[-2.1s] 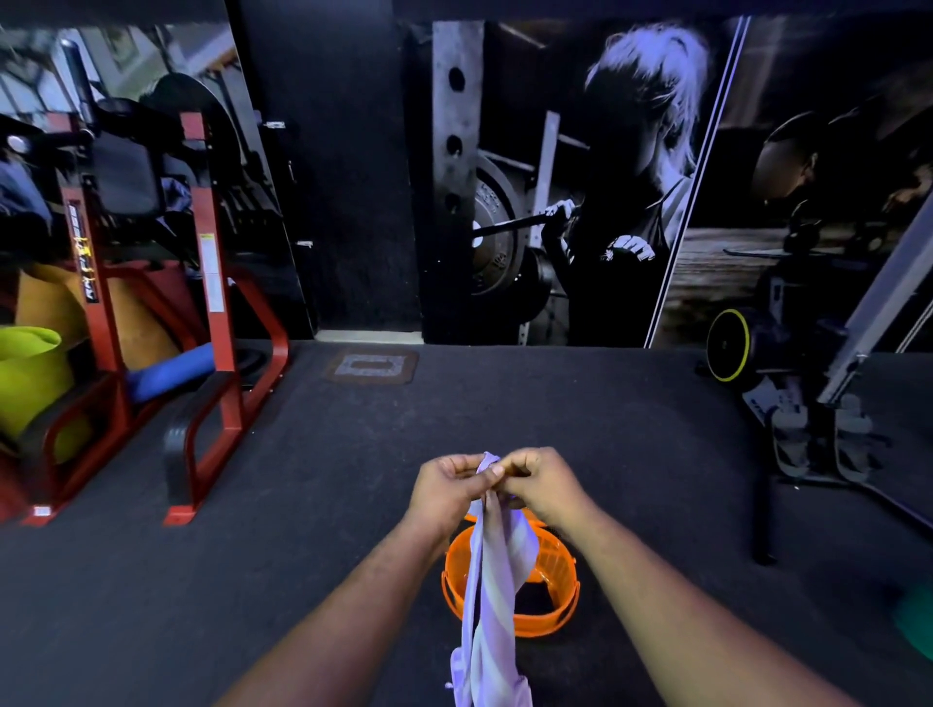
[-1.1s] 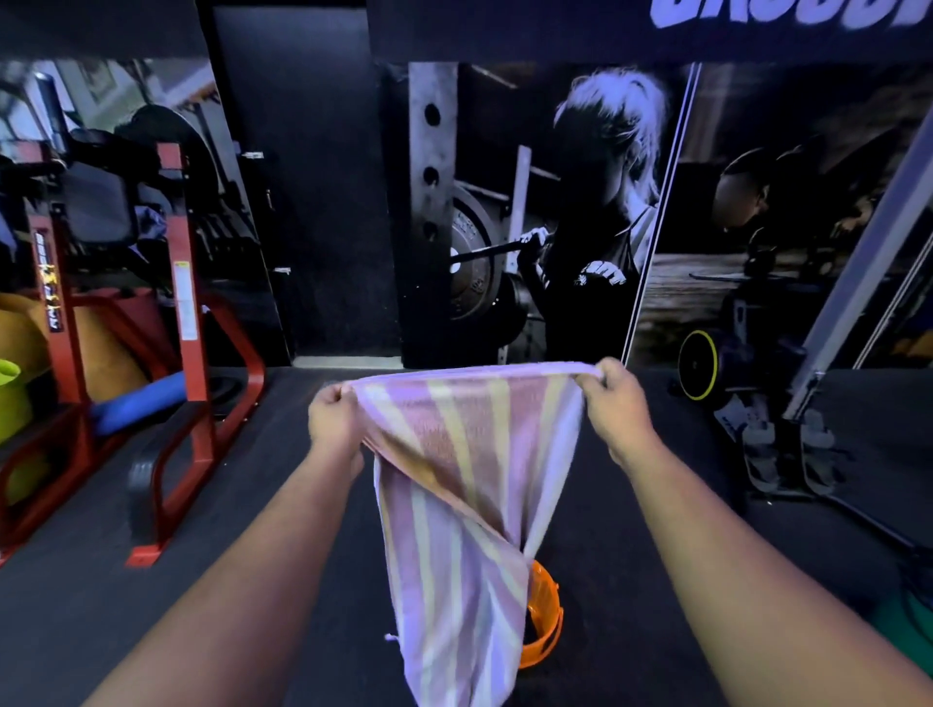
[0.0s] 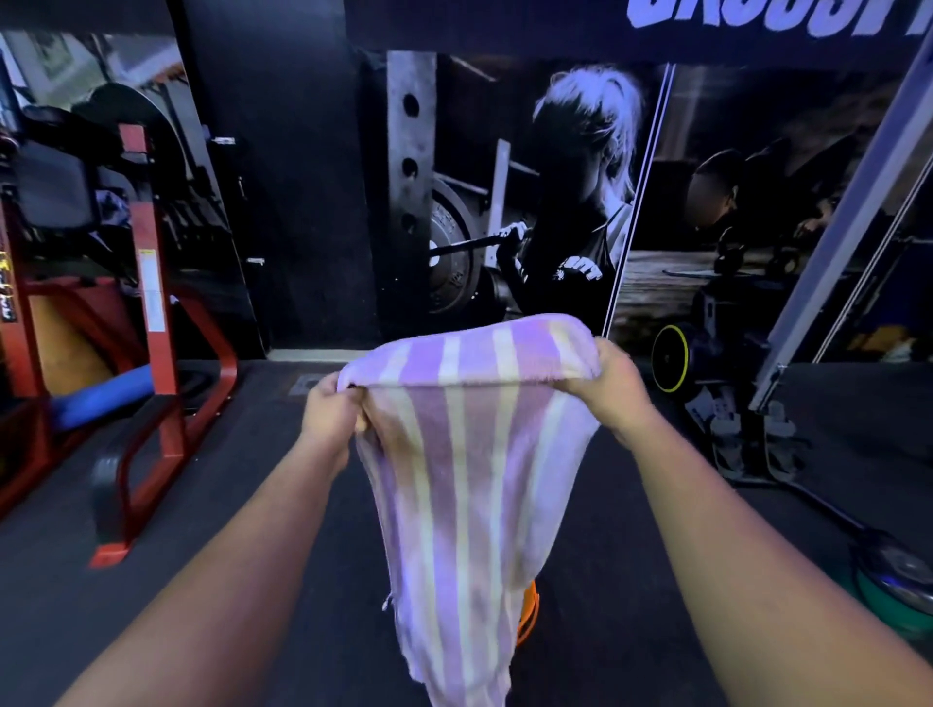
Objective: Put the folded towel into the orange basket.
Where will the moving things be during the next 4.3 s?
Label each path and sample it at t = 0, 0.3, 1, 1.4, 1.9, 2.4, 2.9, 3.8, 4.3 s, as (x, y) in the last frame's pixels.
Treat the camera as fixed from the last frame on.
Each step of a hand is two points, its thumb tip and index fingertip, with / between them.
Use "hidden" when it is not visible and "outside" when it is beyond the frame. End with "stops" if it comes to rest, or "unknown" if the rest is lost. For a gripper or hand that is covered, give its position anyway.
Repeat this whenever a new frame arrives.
purple and white striped towel: (466, 496) (474, 494) (488, 502) (461, 528) (463, 489) (454, 512) (446, 563) (461, 509) (450, 539)
left hand: (359, 400)/(370, 390) (404, 344)/(419, 373) (429, 445)/(437, 435) (388, 389)/(403, 405) (404, 381)/(414, 375) (413, 419)/(417, 422) (398, 484)/(377, 495) (370, 437)/(371, 447) (374, 432)/(371, 441)
right hand: (543, 380)/(563, 365) (574, 341)/(573, 330) (555, 389)/(522, 402) (521, 437)/(518, 436) (503, 463)/(503, 452) (502, 458)/(502, 459) (521, 458)/(508, 448) (538, 445)/(532, 438) (553, 457)/(552, 467)

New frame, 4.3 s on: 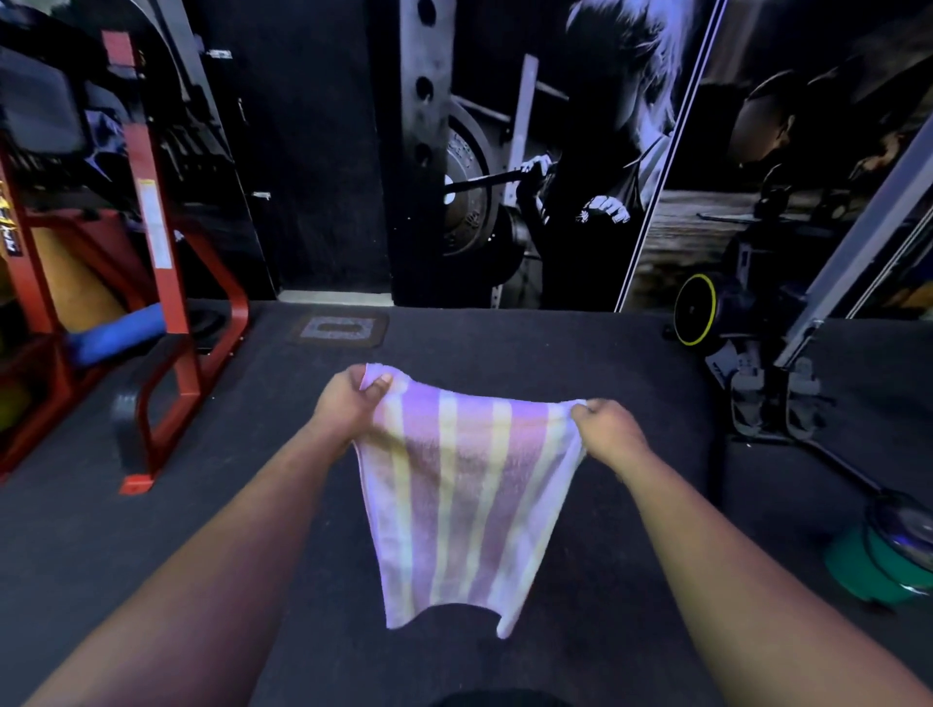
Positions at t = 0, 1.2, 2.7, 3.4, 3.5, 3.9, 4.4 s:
purple and white striped towel: (464, 496) (488, 499) (496, 466) (483, 461) (470, 467) (492, 500) (487, 508)
left hand: (384, 382)/(381, 391) (386, 385)/(373, 380) (436, 404)/(427, 380) (409, 397)/(414, 398) (409, 387)/(415, 387) (387, 388)/(396, 416) (399, 419)/(370, 417)
right hand: (578, 416)/(576, 426) (577, 418)/(580, 415) (587, 396)/(578, 394) (621, 395)/(595, 394) (579, 443)/(570, 435) (560, 460)/(557, 450) (565, 444)/(600, 403)

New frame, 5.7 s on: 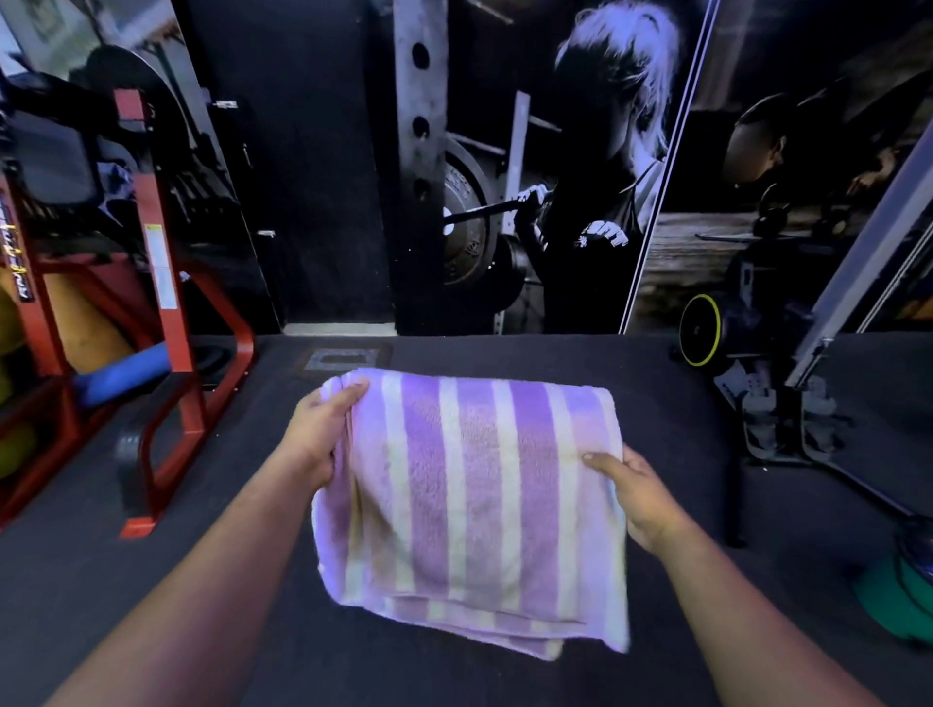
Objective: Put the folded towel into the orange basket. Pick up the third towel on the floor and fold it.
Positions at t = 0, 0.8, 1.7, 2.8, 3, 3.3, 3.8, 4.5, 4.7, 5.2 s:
purple and white striped towel: (469, 503) (503, 520) (487, 539) (488, 580) (487, 590) (486, 597) (485, 595) (475, 528) (475, 528) hidden
left hand: (367, 374)/(368, 382) (438, 494)/(413, 439) (431, 532)/(437, 523) (476, 587)/(467, 569) (482, 595)/(471, 573) (482, 608)/(470, 583) (483, 604)/(469, 582) (478, 529)/(440, 522) (455, 529)/(406, 531) outside
right hand: (585, 457)/(579, 450) (587, 533)/(588, 471) (557, 539)/(552, 525) (494, 584)/(503, 568) (490, 593)/(502, 573) (489, 609)/(502, 580) (491, 605)/(503, 586) (494, 527)/(500, 514) (462, 524)/(459, 503) outside

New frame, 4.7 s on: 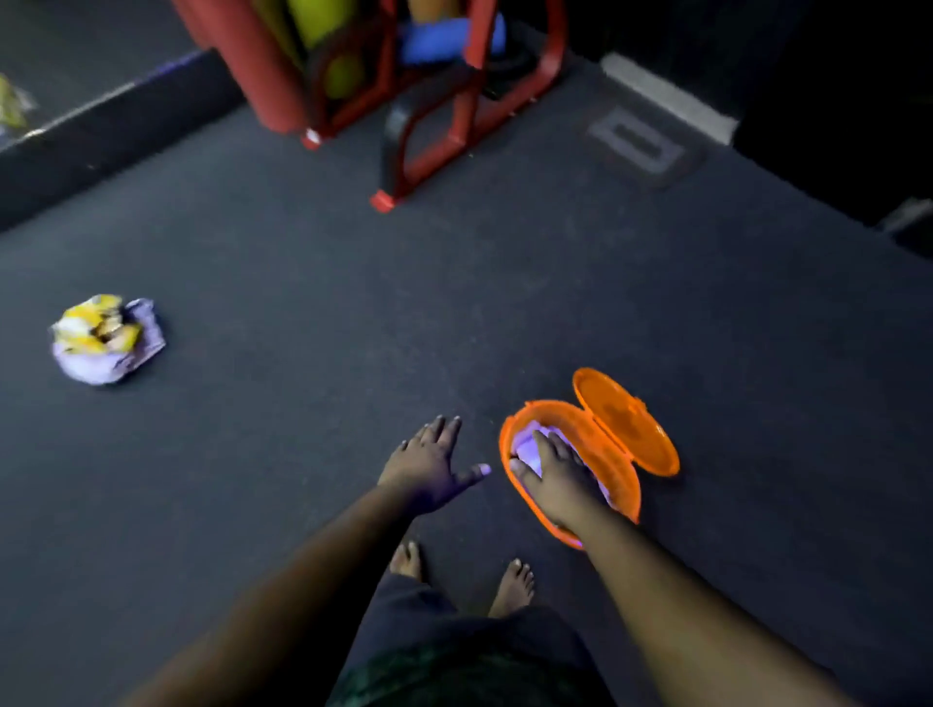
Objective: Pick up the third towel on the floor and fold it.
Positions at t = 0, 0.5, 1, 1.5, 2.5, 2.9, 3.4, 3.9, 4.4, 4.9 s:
left hand: (489, 465)/(454, 412) (125, 612)/(65, 576) outside outside unknown
right hand: (512, 458)/(539, 427) (164, 557)/(188, 483) outside outside unknown

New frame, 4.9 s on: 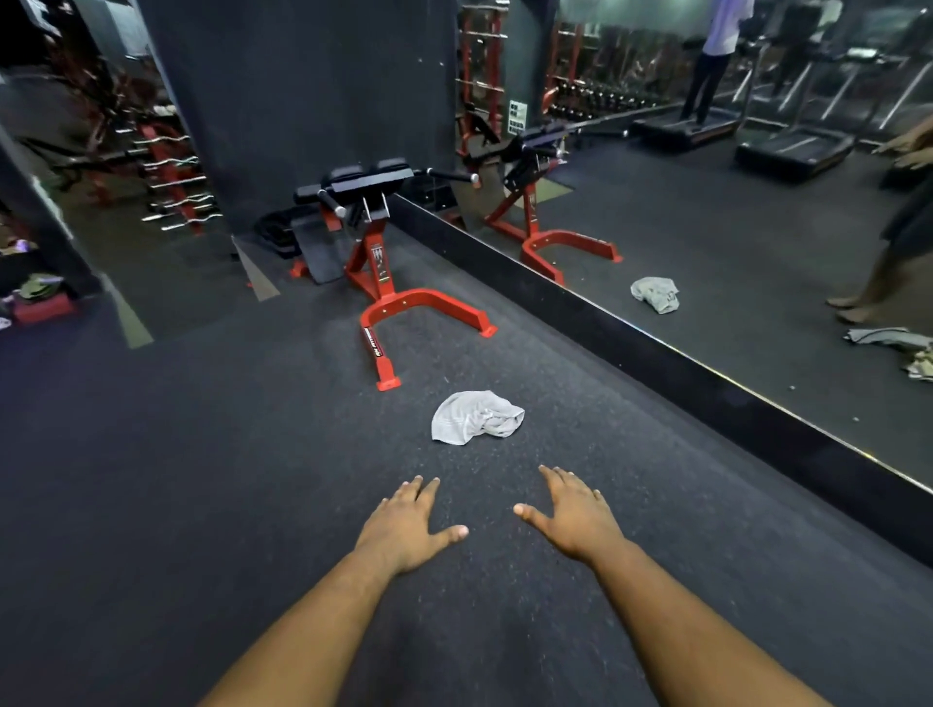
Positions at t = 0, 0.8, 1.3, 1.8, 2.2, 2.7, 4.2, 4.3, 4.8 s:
plain light grey towel: (475, 417) (475, 417) (475, 417) (475, 417) (476, 402) (501, 330) (394, 634) outside outside
left hand: (468, 521)/(434, 469) (479, 331)/(455, 337) (464, 360)/(451, 359) (468, 412)/(456, 411) (471, 402)/(459, 400) (491, 311)/(487, 309) (472, 639)/(579, 689) outside unknown
right hand: (515, 498)/(544, 459) (499, 345)/(515, 342) (490, 364)/(502, 366) (489, 410)/(495, 408) (493, 404)/(493, 406) (513, 327)/(514, 331) outside outside unknown

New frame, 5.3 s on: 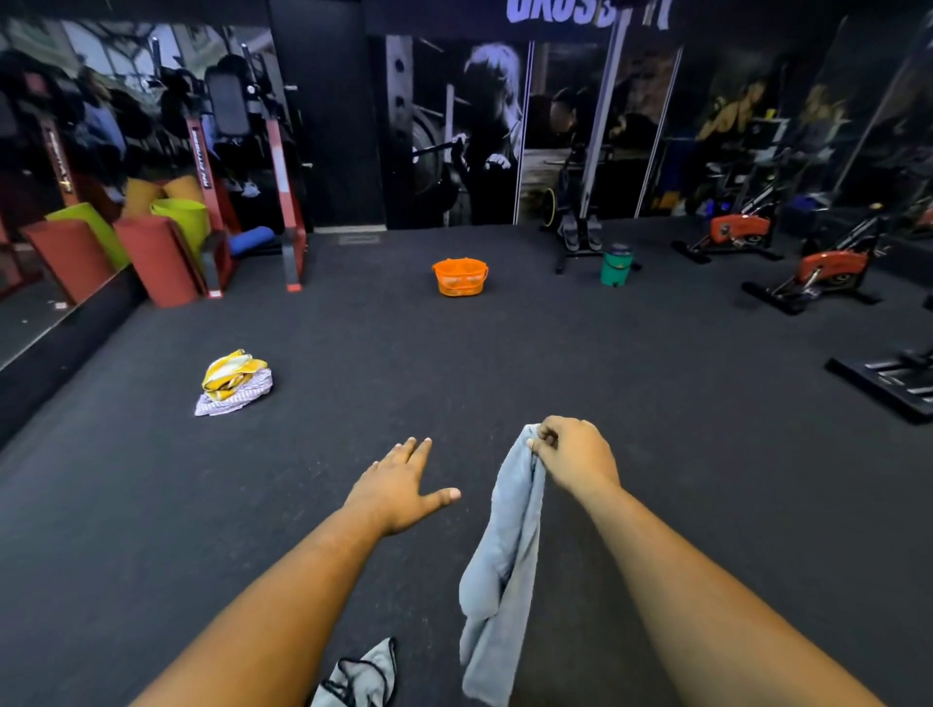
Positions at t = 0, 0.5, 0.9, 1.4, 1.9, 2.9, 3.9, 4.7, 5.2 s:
plain light grey towel: (504, 566) (508, 394) (507, 314) (512, 258) (500, 231) (493, 192) (477, 178) (484, 177) (486, 172)
left hand: (457, 489)/(425, 434) (474, 355)/(450, 327) (482, 286)/(462, 267) (495, 241)/(475, 229) (482, 215)/(467, 206) (482, 191)/(469, 189) (476, 168)/(475, 168) (454, 166)/(450, 170) (481, 158)/(478, 160)
right hand: (533, 441)/(546, 453) (517, 324)/(526, 329) (517, 262)/(522, 266) (518, 223)/(524, 225) (504, 203)/(508, 204) (492, 176)/(494, 176) (485, 165)/(487, 163) (501, 161)/(504, 162) (482, 165)/(486, 165)

